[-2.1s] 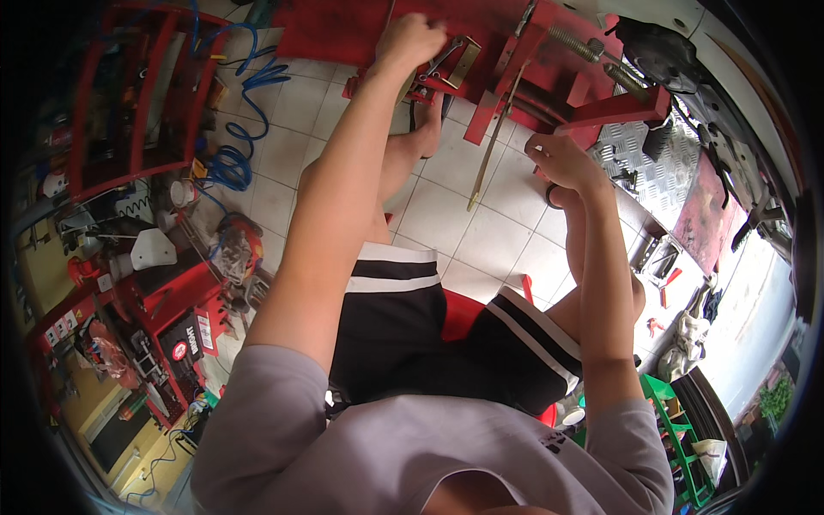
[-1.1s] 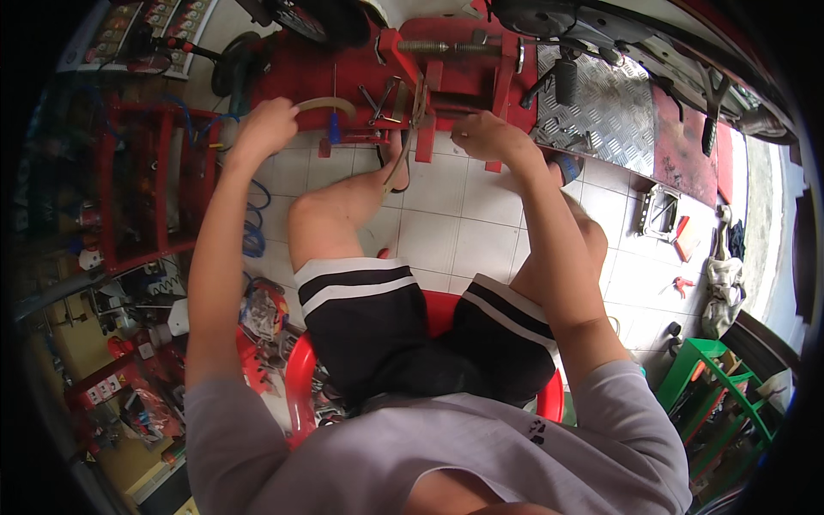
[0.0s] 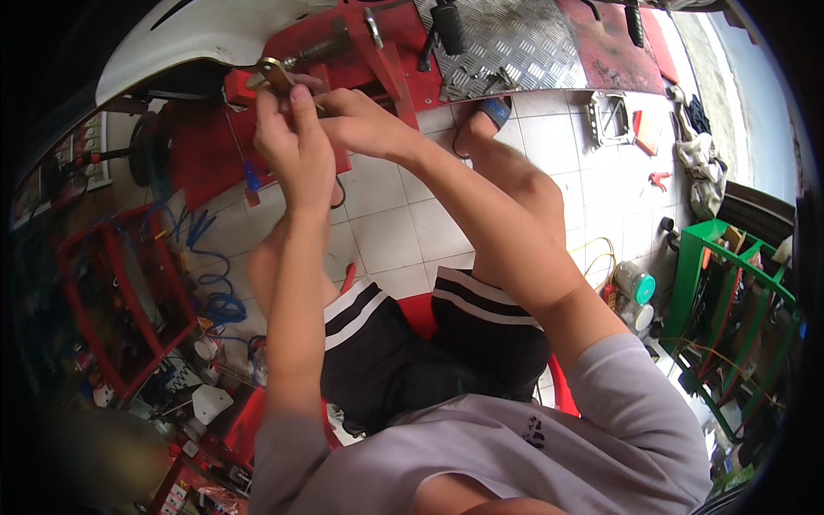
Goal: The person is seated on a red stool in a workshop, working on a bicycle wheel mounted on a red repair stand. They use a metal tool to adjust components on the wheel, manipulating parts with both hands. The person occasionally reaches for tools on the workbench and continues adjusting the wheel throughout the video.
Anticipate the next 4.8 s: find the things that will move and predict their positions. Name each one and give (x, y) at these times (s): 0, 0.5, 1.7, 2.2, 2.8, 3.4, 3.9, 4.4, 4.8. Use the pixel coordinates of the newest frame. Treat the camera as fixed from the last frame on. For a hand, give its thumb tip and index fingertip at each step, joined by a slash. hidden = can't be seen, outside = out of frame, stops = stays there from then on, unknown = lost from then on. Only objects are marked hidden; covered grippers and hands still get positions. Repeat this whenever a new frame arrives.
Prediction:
curved brass-colored metal bar: (279, 77) (604, 34) hidden (418, 127) (430, 124) (414, 154) (401, 179) (419, 170) (410, 171)
small metal bolt: hidden hidden hidden hidden hidden hidden (366, 104) (377, 78) (372, 76)
left hand: (295, 89)/(300, 82) (432, 141)/(426, 130) (418, 191)/(422, 182) (423, 135)/(415, 122) (389, 101)/(372, 94) (371, 111)/(358, 100) (370, 105)/(363, 103) (374, 81)/(370, 79) (370, 76)/(370, 74)
right hand: (307, 125)/(313, 131) (575, 3)/(568, 21) (497, 0)/(478, 11) (407, 65)/(422, 77) (414, 81)/(425, 93) (388, 116)/(387, 106) (392, 121)/(401, 123) (401, 113)/(408, 114) (394, 115)/(400, 118)

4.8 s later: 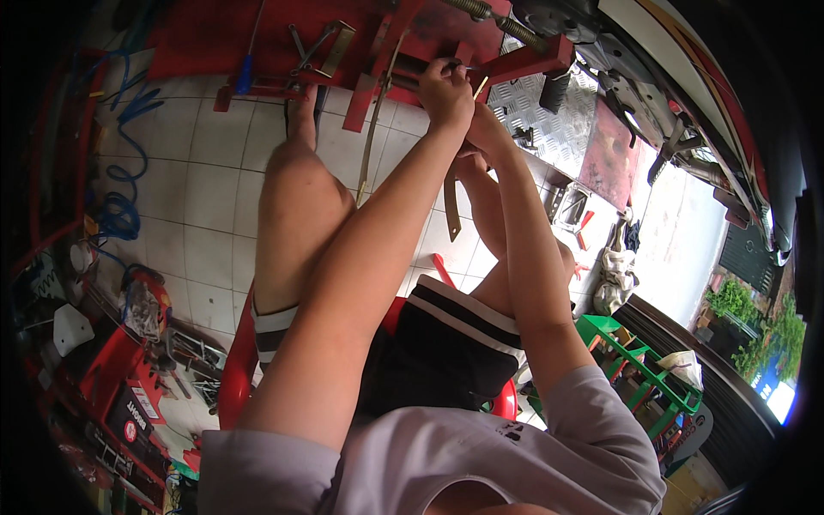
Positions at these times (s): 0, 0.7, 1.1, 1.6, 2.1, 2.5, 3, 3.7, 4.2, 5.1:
curved brass-colored metal bar: (452, 174) (454, 177) (454, 170) (446, 170) (443, 164) (430, 156) (434, 131) (443, 74) stops
left hand: (459, 66)/(458, 64) (470, 67)/(469, 65) (467, 57)/(465, 57) (478, 67)/(474, 63) (486, 71)/(470, 67) (487, 84)/(468, 74) (497, 92)/(476, 76) (430, 274)/(435, 250) (435, 266)/(446, 239) (447, 269)/(457, 243)
right hand: (447, 112)/(444, 116) (454, 110)/(455, 112) (458, 106)/(461, 110) (451, 110)/(458, 110) (451, 110)/(452, 111) (431, 106)/(437, 90) (449, 130)/(456, 118) (529, 45)/(535, 27) (516, 23)/(527, 19) (508, 134)/(501, 134)

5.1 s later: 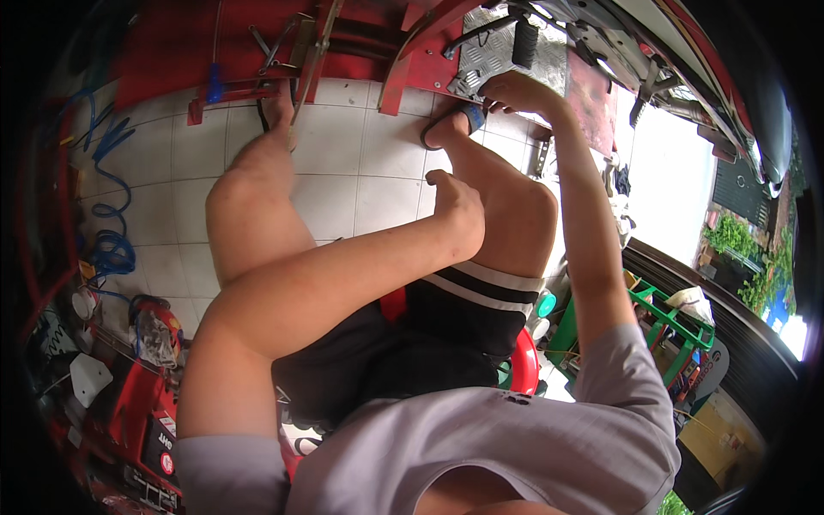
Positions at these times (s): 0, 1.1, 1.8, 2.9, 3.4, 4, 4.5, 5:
curved brass-colored metal bar: (409, 45) (409, 45) (409, 45) (413, 84) (412, 115) (438, 106) (419, 104) (409, 100)
left hand: (448, 236)/(453, 209) (445, 251)/(461, 213) (440, 131)/(437, 125) (431, 29)/(417, 25) (433, 36)/(411, 37) (463, 49)/(407, 22) (443, 49)/(423, 30) (444, 48)/(420, 25)
right hand: (486, 97)/(479, 98) (481, 100)/(492, 95) (454, 74)/(457, 73) (455, 27)/(455, 26) (446, 27)/(446, 26) (451, 33)/(451, 26) (445, 30)/(444, 24) (442, 28)/(441, 24)

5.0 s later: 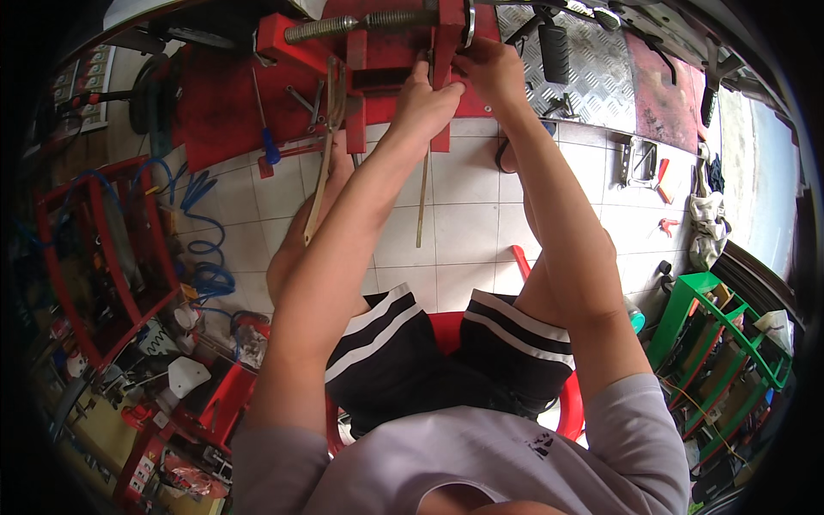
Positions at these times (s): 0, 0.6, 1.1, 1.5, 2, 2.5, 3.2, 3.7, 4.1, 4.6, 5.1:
curved brass-colored metal bar: (426, 161) (425, 157) (421, 157) (423, 155) (423, 154) (436, 160) (436, 160) (437, 163) (433, 164) (434, 166) (442, 168)
left hand: (460, 83)/(434, 59) (462, 82)/(441, 67) (462, 81)/(441, 63) (462, 83)/(435, 61) (460, 85)/(431, 61) (462, 86)/(441, 64) (462, 86)/(440, 64) (468, 95)/(421, 52) (469, 96)/(419, 51) (472, 100)/(417, 50) (480, 99)/(421, 51)
right hand: (456, 57)/(455, 51) (473, 42)/(458, 60) (478, 37)/(462, 65) (475, 38)/(463, 66) (456, 52)/(453, 53) (456, 48)/(454, 48) (457, 53)/(451, 52) (459, 53)/(449, 49) (452, 51)/(452, 46) (452, 50)/(452, 45) (457, 47)/(458, 40)

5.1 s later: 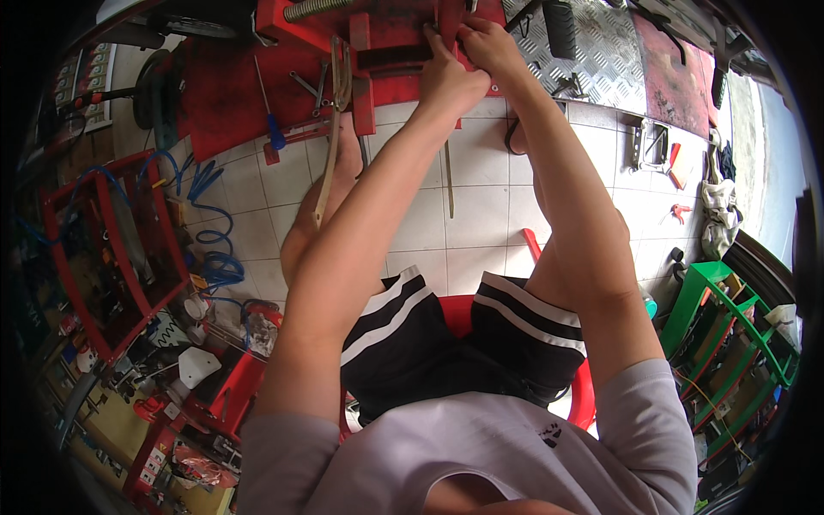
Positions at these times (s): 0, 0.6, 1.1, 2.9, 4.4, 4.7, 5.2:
curved brass-colored metal bar: (448, 148) (466, 154) (477, 167) (472, 120) (456, 104) (454, 103) (463, 92)
curved brass-colored metal bar: (332, 148) (332, 148) (332, 148) (344, 114) (359, 97) (356, 98) (377, 101)
left hand: (484, 76)/(421, 30) (502, 80)/(433, 34) (508, 85)/(442, 38) (360, 133)/(355, 138) (371, 124)/(365, 119) (372, 122)/(363, 118) (405, 112)/(387, 127)
right hand: (458, 25)/(459, 19) (459, 51)/(452, 45) (462, 51)/(454, 63) (449, 54)/(446, 54) (441, 54)/(445, 60) (438, 54)/(443, 60) (433, 61)/(446, 64)

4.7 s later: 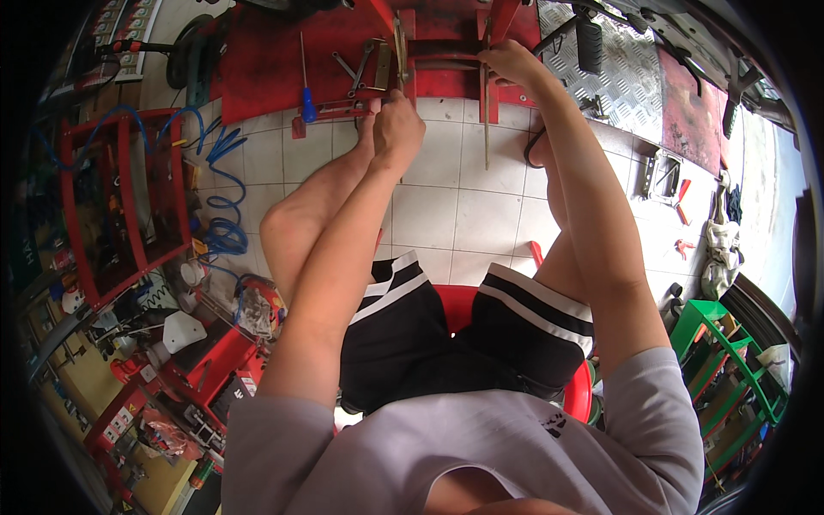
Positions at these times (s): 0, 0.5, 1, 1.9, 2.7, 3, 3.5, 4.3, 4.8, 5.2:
curved brass-colored metal bar: (487, 103) (496, 95) (503, 96) (511, 93) (511, 99) (509, 97) (527, 107) (523, 114) (507, 114) (508, 112)
curved brass-colored metal bar: (399, 80) (415, 87) (418, 78) (425, 106) stops
left hand: (407, 108)/(400, 103) (441, 103)/(420, 115) (459, 156)/(452, 152) (467, 195)/(471, 180) (471, 218)/(485, 203) (469, 223)/(481, 214) (473, 216)/(478, 215) (506, 34)/(492, 25) (477, 22)/(474, 22) (463, 27)/(460, 28)
right hand: (480, 55)/(483, 62) (474, 61)/(484, 67) (488, 62)/(494, 59) (496, 67)/(507, 59) (493, 67)/(503, 63) (490, 67)/(500, 64) (502, 66)/(511, 78) (500, 61)/(522, 27) (491, 60)/(517, 32) (486, 66)/(515, 30)

